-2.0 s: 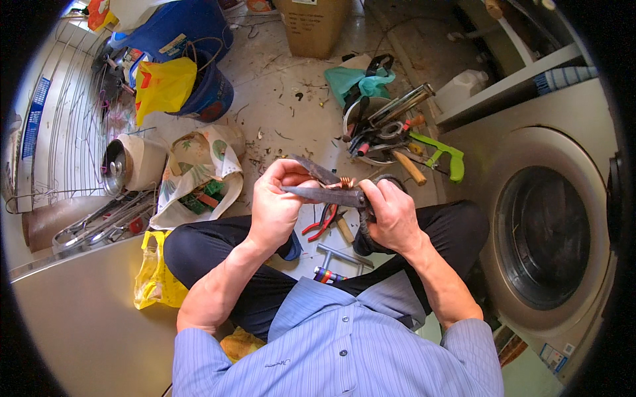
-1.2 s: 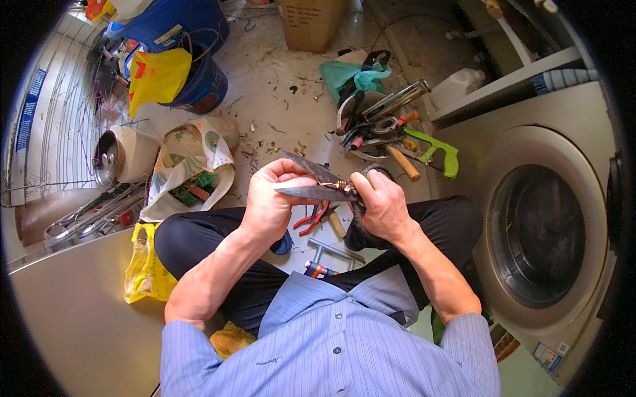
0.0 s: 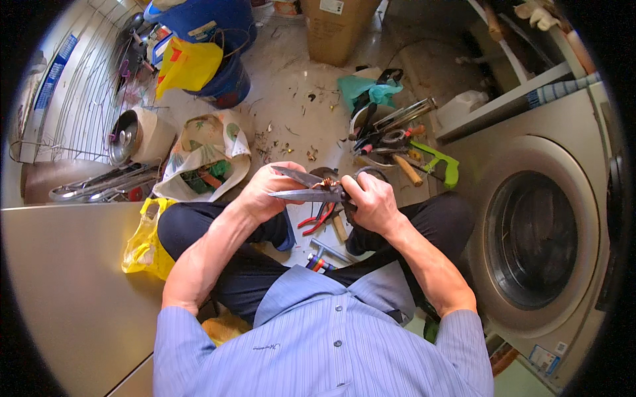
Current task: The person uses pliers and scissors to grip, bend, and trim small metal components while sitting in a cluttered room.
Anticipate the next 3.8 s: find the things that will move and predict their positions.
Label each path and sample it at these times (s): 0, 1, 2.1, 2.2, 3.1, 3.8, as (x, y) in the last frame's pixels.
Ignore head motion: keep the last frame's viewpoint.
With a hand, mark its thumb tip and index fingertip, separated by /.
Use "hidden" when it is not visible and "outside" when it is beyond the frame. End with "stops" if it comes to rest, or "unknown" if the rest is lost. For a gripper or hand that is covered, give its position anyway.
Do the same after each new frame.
large black scissors: (334, 194) (365, 183) (392, 171) (393, 172) (440, 139) (480, 134)
small metal component: (329, 183) (337, 204) (329, 219) (330, 219) hidden hidden
left hand: (302, 179)/(306, 174) (332, 201)/(334, 193) (306, 187)/(337, 190) (306, 188)/(336, 190) (346, 208)/(349, 202) (390, 151)/(389, 152)
right hand: (350, 196)/(346, 184) (342, 213)/(349, 184) (370, 186)/(374, 171) (371, 186)/(375, 171) (416, 149)/(423, 133) (464, 131)/(465, 124)

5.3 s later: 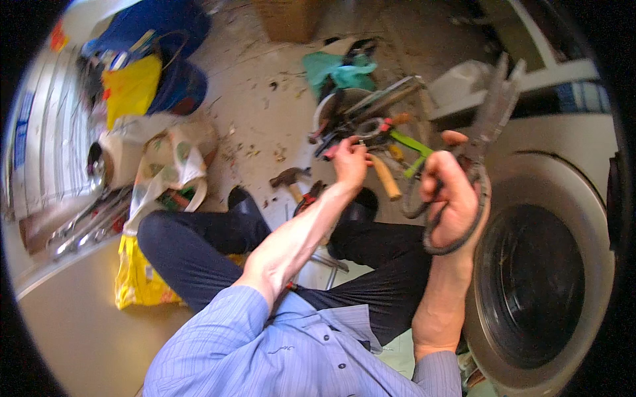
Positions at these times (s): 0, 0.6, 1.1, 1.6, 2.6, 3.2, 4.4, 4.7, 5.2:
large black scissors: (473, 154) (430, 136) (402, 127) (385, 122) (380, 131) (393, 134) (343, 154) (361, 146) (348, 144)
small metal and white plastic component: hidden hidden hidden hidden hidden (277, 159) (305, 172) (311, 182) (300, 177)
left hand: (362, 144)/(360, 137) (282, 186)/(282, 186) (268, 174)/(267, 171) (278, 165)/(275, 162) (274, 168)/(275, 162) (280, 163)/(278, 158) (295, 183)/(298, 176) (302, 191)/(298, 178) (288, 181)/(295, 166)
right hand: (444, 152)/(443, 134) (402, 145)/(406, 125) (379, 136)/(385, 121) (361, 135)/(375, 122) (354, 147)/(363, 129) (365, 154)/(379, 135) (316, 185)/(323, 159) (329, 178)/(334, 150) (318, 174)/(323, 145)

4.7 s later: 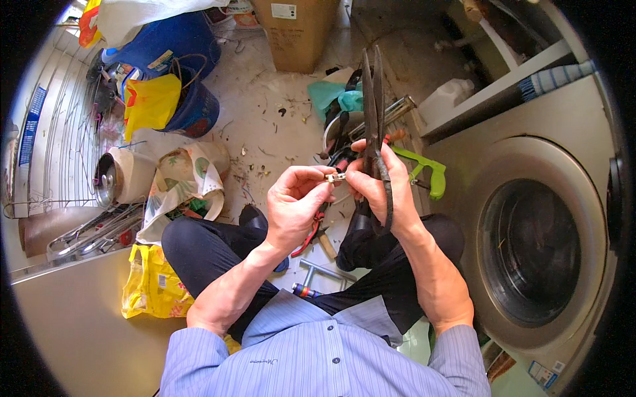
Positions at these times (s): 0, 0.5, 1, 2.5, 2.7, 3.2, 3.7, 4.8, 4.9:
large black scissors: (375, 147) (343, 135) (331, 132) (307, 139) (310, 136) (302, 137) (317, 137) stops
small metal and white plastic component: (336, 178) (326, 175) (320, 175) (320, 182) stops
left hand: (329, 186)/(325, 175) (316, 179)/(320, 167) (310, 181)/(314, 165) (315, 185)/(320, 175) (311, 181)/(318, 169) (310, 181)/(313, 171) (317, 187)/(316, 171) (314, 190)/(311, 166) (313, 187)/(311, 164)
right hand: (351, 173)/(353, 152) (342, 170)/(343, 149) (337, 174)/(343, 147) (331, 183)/(333, 161) (332, 179)/(335, 158) (328, 185)/(331, 160) stops

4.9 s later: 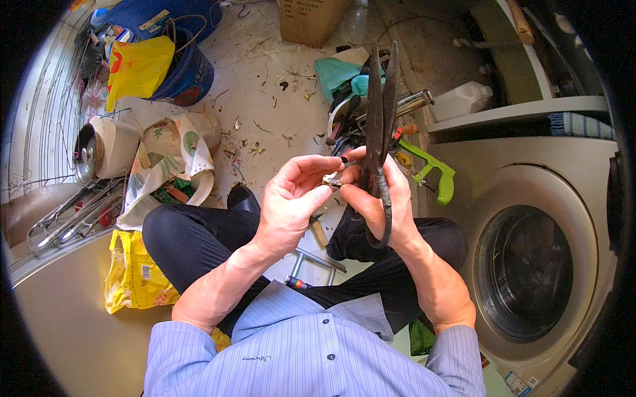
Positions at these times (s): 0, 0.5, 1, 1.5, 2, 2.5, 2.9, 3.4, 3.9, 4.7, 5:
large black scissors: (376, 152) (376, 150) (361, 150) (365, 148) (374, 150) (363, 158) (299, 191) (276, 172) (289, 180) stops
red and black combination pliers: hidden hidden hidden hidden hidden (301, 210) (301, 210) (301, 210) (307, 209) (294, 213) (291, 202)
small metal and white plastic component: (332, 182) (331, 179) (329, 183) (329, 179) (333, 183) (309, 158) (216, 94) (212, 96) (235, 102) (254, 123) (264, 131)
left hand: (330, 187)/(328, 159) (327, 187)/(330, 168) (327, 187)/(329, 172) (326, 186)/(330, 169) (329, 187)/(334, 174) (307, 163)/(310, 150) (210, 102)/(216, 89) (205, 105)/(208, 93) (220, 107)/(231, 96) (246, 124)/(257, 111) (256, 135)/(266, 123)
right hand: (345, 189)/(352, 156) (344, 189)/(352, 155) (338, 192)/(346, 160) (342, 190)/(349, 160) (348, 184)/(351, 157) (338, 182)/(348, 154) (302, 197)/(315, 191) (300, 184)/(306, 172) (305, 214)/(319, 211) (314, 224)/(313, 224) (319, 218)/(313, 203)

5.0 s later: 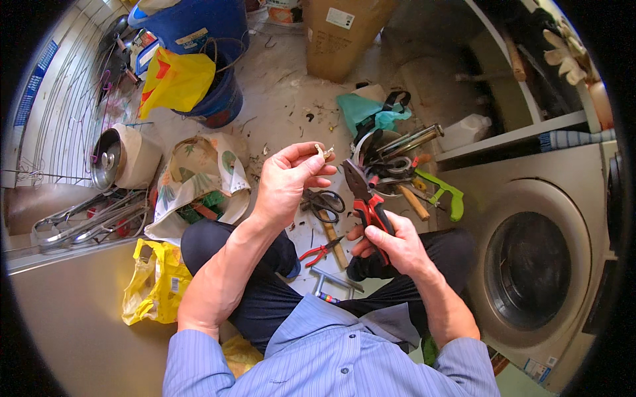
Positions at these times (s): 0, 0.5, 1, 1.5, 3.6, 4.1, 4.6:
red and black combination pliers: (370, 205) (366, 192) (365, 190) (362, 192) (360, 197) (358, 197) (363, 194)
small metal and white plastic component: (325, 153) (324, 159) (324, 158) (325, 160) (330, 174) (333, 171) (335, 170)
left hand: (320, 156)/(324, 147) (322, 164)/(322, 155) (317, 160)/(321, 155) (314, 159)/(319, 153) (330, 176)/(327, 165) (332, 174)/(330, 167) (334, 175)/(333, 170)
right hand: (368, 228)/(358, 218) (364, 225)/(366, 226) (366, 228)/(356, 221) (364, 227)/(352, 207) (358, 232)/(354, 209) (360, 227)/(352, 208) (362, 222)/(358, 199)

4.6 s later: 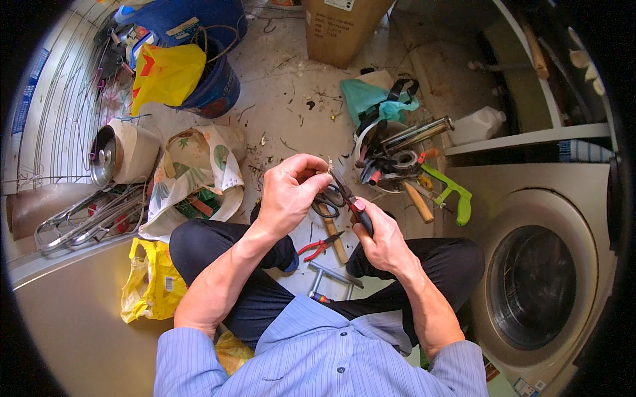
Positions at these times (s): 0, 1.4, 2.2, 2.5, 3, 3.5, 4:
red and black combination pliers: (354, 203) (377, 196) (359, 213) (356, 216) (359, 217) (365, 213) (366, 218)
small metal and white plastic component: (329, 170) (327, 182) (316, 172) (318, 173) (323, 180) (322, 194) (320, 204)
left hand: (327, 177)/(326, 170) (319, 173)/(325, 170) (309, 161)/(317, 157) (309, 163)/(318, 158) (316, 172)/(324, 167) (320, 182)/(325, 182) (323, 193)/(325, 193)
right hand: (358, 226)/(354, 201) (367, 220)/(366, 205) (359, 237)/(358, 228) (357, 241)/(354, 230) (369, 235)/(364, 213) (386, 227)/(378, 203) (386, 226)/(377, 201)

